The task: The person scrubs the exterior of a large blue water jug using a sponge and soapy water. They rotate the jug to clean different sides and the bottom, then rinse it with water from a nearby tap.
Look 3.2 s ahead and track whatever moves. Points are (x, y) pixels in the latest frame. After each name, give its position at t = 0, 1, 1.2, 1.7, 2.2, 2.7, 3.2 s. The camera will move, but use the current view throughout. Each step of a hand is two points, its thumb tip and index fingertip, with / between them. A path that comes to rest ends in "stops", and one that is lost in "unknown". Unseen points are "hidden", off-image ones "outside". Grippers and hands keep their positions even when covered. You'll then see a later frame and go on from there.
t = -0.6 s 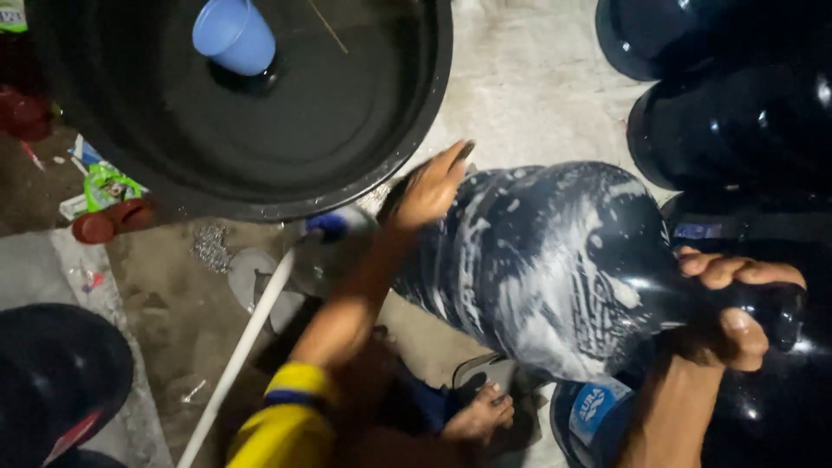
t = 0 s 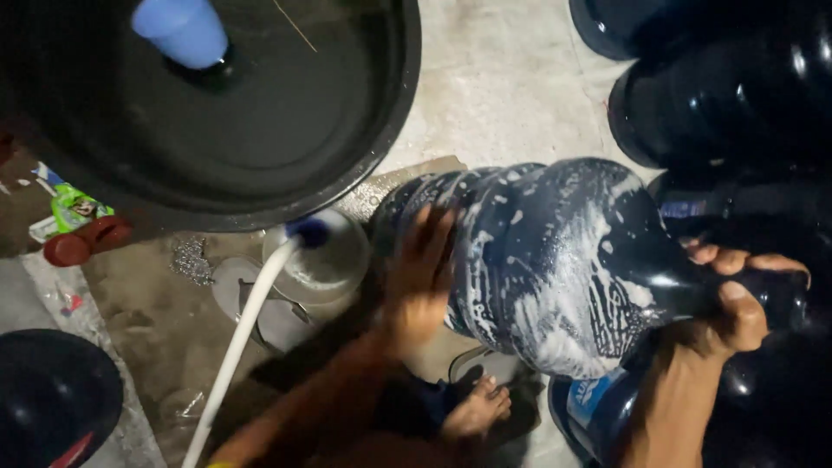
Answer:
large soapy blue water jug: (553, 264) (543, 268) (544, 261) (540, 240) (552, 176) (551, 159) (553, 162)
dark scrubbing sponge: (439, 241) (516, 158) (467, 275) (437, 265) (399, 272) (400, 257) (396, 192)
left hand: (453, 251)/(457, 212) (512, 182)/(526, 154) (482, 292)/(479, 250) (431, 289)/(429, 241) (390, 272)/(394, 270) (417, 285)/(411, 252) (394, 210)/(390, 192)
right hand: (728, 293)/(766, 267) (701, 266)/(742, 251) (705, 258)/(745, 241) (696, 219)/(782, 225) (654, 125)/(712, 126) (632, 102)/(689, 95) (624, 115)/(676, 108)

